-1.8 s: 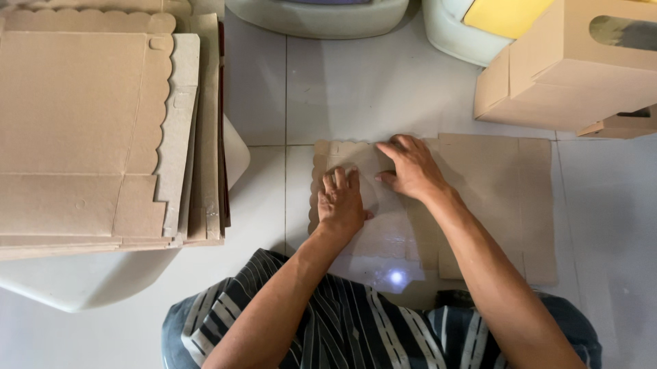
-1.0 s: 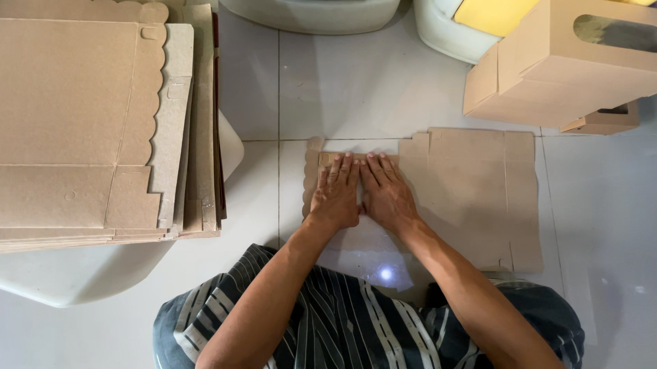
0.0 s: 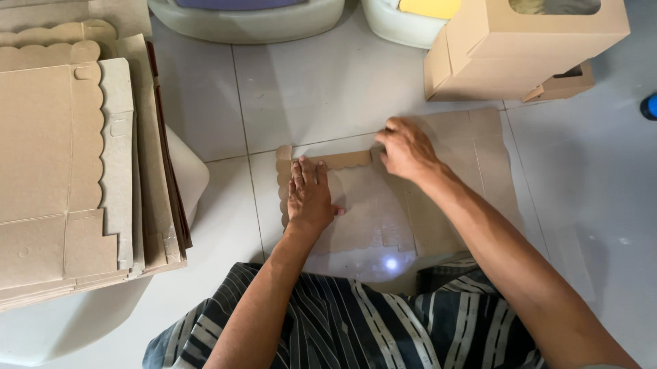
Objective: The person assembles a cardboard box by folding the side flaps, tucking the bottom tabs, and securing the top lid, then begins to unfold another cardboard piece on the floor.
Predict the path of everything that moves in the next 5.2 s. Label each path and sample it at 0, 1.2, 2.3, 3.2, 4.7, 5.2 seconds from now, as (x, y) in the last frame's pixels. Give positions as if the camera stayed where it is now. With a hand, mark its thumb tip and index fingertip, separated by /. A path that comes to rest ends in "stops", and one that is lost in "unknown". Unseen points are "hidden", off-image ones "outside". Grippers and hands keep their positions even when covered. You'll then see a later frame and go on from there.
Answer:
brown cardboard box blank with scalloped edges: (402, 187) (397, 195) (385, 200) (360, 199) (359, 206) (359, 207)
left hand: (343, 214)/(318, 165) (300, 179)/(288, 153) (314, 178)/(275, 166) (332, 185)/(314, 156) (350, 192)/(342, 165) (351, 192)/(341, 165)
right hand: (382, 158)/(378, 143) (357, 194)/(368, 161) (335, 207)/(342, 170) (382, 153)/(387, 117) (415, 172)/(417, 152) (413, 173)/(439, 153)

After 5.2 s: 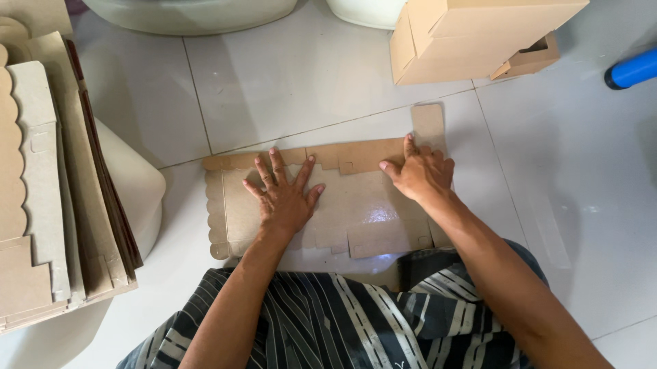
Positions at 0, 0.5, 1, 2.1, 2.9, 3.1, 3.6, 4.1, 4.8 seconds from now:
brown cardboard box blank with scalloped edges: (334, 200) (334, 197) (332, 191) (325, 184) (327, 180) (326, 177) (326, 167) (325, 170) (319, 166)
left hand: (324, 185)/(312, 158) (323, 186)/(316, 159) (317, 180)/(307, 156) (311, 177)/(298, 150) (305, 175)/(291, 147) (303, 175)/(288, 147) (351, 192)/(329, 156) (349, 200)/(323, 162) (346, 200)/(324, 160)
right hand: (385, 161)/(411, 137) (411, 154)/(420, 108) (424, 137)/(422, 117) (434, 137)/(430, 116) (375, 240)/(338, 198) (376, 230)/(356, 206) (379, 181)/(390, 160) (367, 198)/(373, 154) (415, 178)/(442, 148)

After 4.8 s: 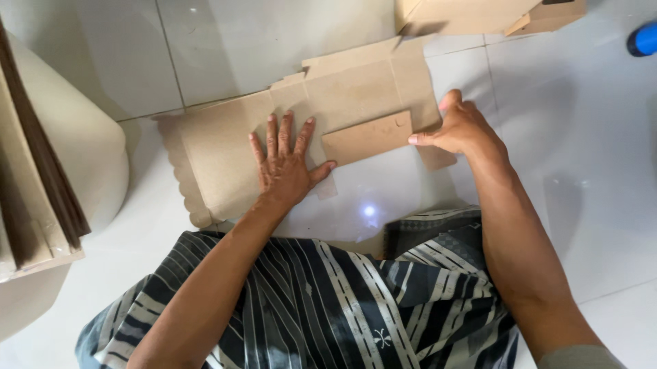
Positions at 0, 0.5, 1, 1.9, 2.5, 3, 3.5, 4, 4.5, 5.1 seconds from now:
left hand: (334, 165)/(312, 120) (332, 159)/(328, 129) unknown
right hand: (410, 145)/(442, 112) (425, 132)/(442, 106) (410, 129)/(435, 114) (449, 123)/(454, 111) (349, 197)/(343, 166) (344, 192)/(333, 165) (351, 195)/(340, 161) (349, 189)/(339, 157) (333, 164)/(339, 134) (337, 163)/(336, 127)

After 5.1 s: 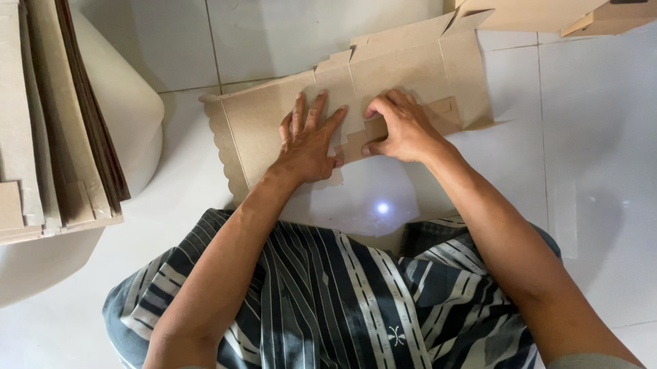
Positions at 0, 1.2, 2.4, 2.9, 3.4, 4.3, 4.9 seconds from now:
brown cardboard box blank with scalloped edges: (349, 107) (383, 105) (392, 101) stops
left hand: (342, 164)/(344, 110) (331, 210)/(331, 148) unknown
right hand: (366, 153)/(369, 117) (358, 188)/(360, 164) (351, 149)/(353, 147) (354, 150)/(348, 149) (353, 148)/(346, 146) (343, 157)/(348, 137) (360, 159)/(356, 137)

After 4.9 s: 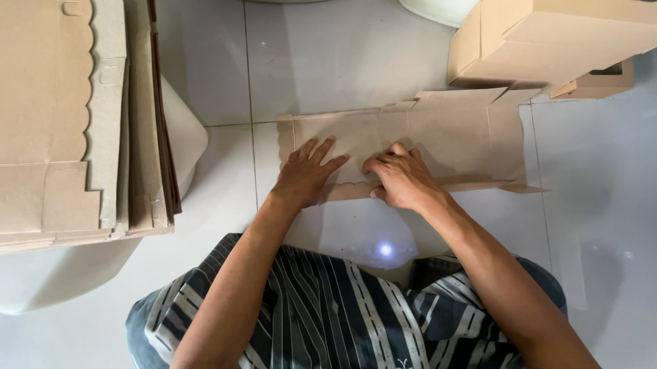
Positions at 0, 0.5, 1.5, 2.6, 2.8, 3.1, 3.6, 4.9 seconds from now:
brown cardboard box blank with scalloped edges: (404, 149) (405, 149) (414, 159) (401, 189) (404, 195) (421, 195) (462, 212) (527, 250)
left hand: (318, 204)/(342, 160) (305, 202)/(286, 137) (319, 183)/(313, 162) (287, 136)/(331, 130) (296, 66)/(326, 64) (365, 77)/(383, 63) (517, 116)/(524, 102) (526, 206)/(512, 198)
right hand: (373, 197)/(370, 177) (372, 196)/(368, 179) (386, 209)/(387, 202) (451, 124)/(474, 88) (456, 127)/(470, 106) (500, 127)/(519, 99) (509, 136)/(517, 105) (612, 218)/(585, 199)

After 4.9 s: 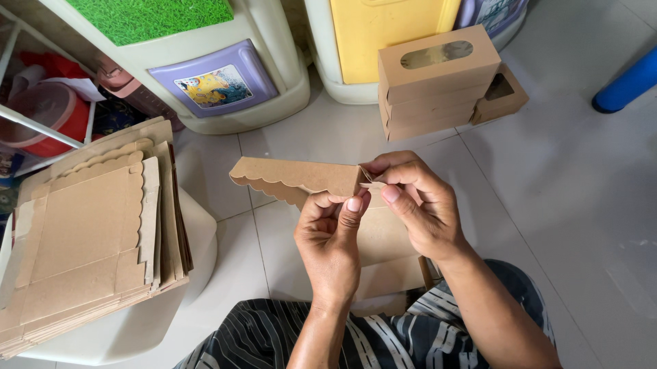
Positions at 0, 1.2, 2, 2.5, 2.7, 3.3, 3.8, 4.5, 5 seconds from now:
brown cardboard box blank with scalloped edges: (364, 223) (372, 228) (372, 228) (374, 229) (374, 230) (369, 232) (368, 237) (372, 220) (344, 229)
left hand: (356, 198)/(353, 197) (360, 200)/(356, 196) (356, 202)/(359, 189) (364, 205)/(362, 178) (360, 208)/(341, 186) (350, 203)/(354, 202) (354, 203)/(350, 187) (365, 203)/(370, 181) (303, 212)/(264, 176)
right hand: (386, 189)/(378, 184) (388, 193)/(380, 188) (383, 189)/(378, 186) (380, 192)/(372, 189) (371, 199)/(368, 192) (376, 198)/(369, 197) (367, 212)/(362, 207) (381, 174)/(384, 160) (399, 168)/(395, 161)

